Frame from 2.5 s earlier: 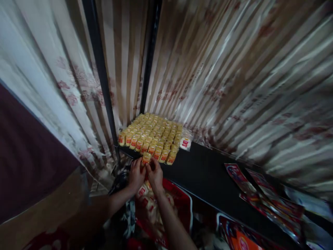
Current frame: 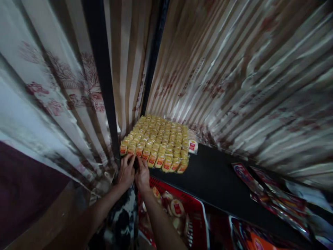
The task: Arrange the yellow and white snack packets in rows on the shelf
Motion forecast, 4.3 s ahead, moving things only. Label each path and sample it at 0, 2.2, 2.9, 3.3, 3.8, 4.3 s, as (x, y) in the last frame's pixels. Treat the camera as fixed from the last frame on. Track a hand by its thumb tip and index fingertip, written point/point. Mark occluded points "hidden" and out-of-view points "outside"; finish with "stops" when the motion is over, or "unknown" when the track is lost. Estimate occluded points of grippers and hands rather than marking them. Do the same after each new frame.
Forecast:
yellow snack packet: hidden (163, 191) (156, 187) (140, 162) (138, 154) (140, 156)
left hand: (131, 168)/(136, 155) (165, 196)/(167, 189) (152, 188)/(156, 176) (131, 173)/(135, 163) (134, 164)/(134, 157) (137, 162)/(136, 156)

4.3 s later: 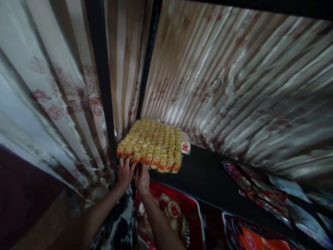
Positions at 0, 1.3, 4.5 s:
left hand: (133, 163)/(132, 157) (134, 160)/(133, 155) (171, 217)/(173, 211)

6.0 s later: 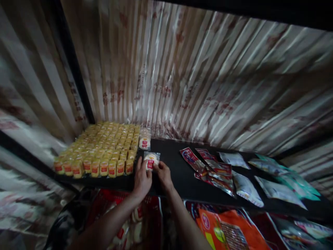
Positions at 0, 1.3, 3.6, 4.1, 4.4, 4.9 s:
white round snack packet: (151, 162) (144, 144) stops
white round snack packet: hidden hidden (121, 227) (132, 219) (137, 199) (149, 181)
left hand: (147, 171)/(147, 161) (147, 150)/(146, 146) unknown
right hand: (153, 163)/(153, 164) (148, 146)/(149, 144) (122, 226)/(124, 219) (136, 220)/(137, 213) (139, 210)/(139, 204) (150, 191)/(152, 181)

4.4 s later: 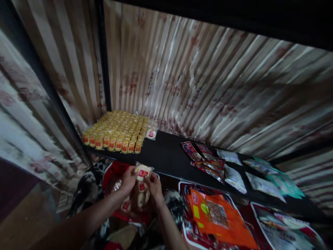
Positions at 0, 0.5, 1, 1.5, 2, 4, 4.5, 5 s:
white round snack packet: (143, 173) (155, 159) (156, 140) (152, 134) (152, 132) (151, 135) stops
white round snack packet: hidden hidden hidden hidden hidden (119, 182) (128, 183) (140, 184)
left hand: (137, 172)/(138, 168) (149, 161)/(154, 157) (156, 150)/(156, 144) (154, 141)/(153, 138) (154, 138)/(153, 136) unknown
right hand: (145, 175)/(146, 172) (156, 163)/(157, 158) (158, 141)/(158, 141) (155, 136)/(156, 135) (154, 134)/(156, 132) unknown

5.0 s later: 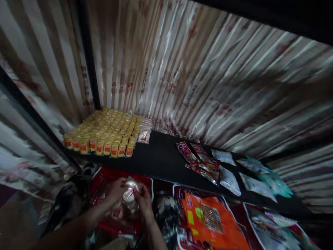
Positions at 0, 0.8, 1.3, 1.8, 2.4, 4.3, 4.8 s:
white round snack packet: (130, 192) (146, 171) (149, 149) (145, 139) stops
left hand: (128, 186)/(129, 183) (141, 169)/(146, 165) (146, 159)/(151, 152) (146, 152)/(145, 143) (146, 147)/(145, 140) unknown
right hand: (136, 189)/(138, 185) (149, 171)/(153, 161) (152, 150)/(151, 150) (147, 141)/(147, 140) (146, 139)/(149, 136) unknown

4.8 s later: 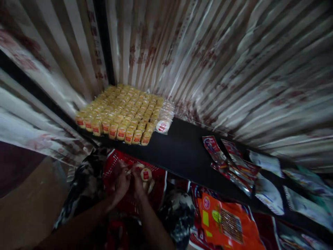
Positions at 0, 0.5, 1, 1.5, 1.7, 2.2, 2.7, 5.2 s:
white round snack packet: (128, 172) (144, 175) (161, 166) (167, 144) (164, 134) (163, 129) (163, 126) (162, 129)
left hand: (128, 173)/(131, 169) (137, 187)/(144, 181) (152, 173)/(158, 171) (158, 155)/(166, 146) (160, 150)/(165, 138) (161, 145)/(163, 133) (162, 141)/(164, 132) (130, 178)/(132, 173)

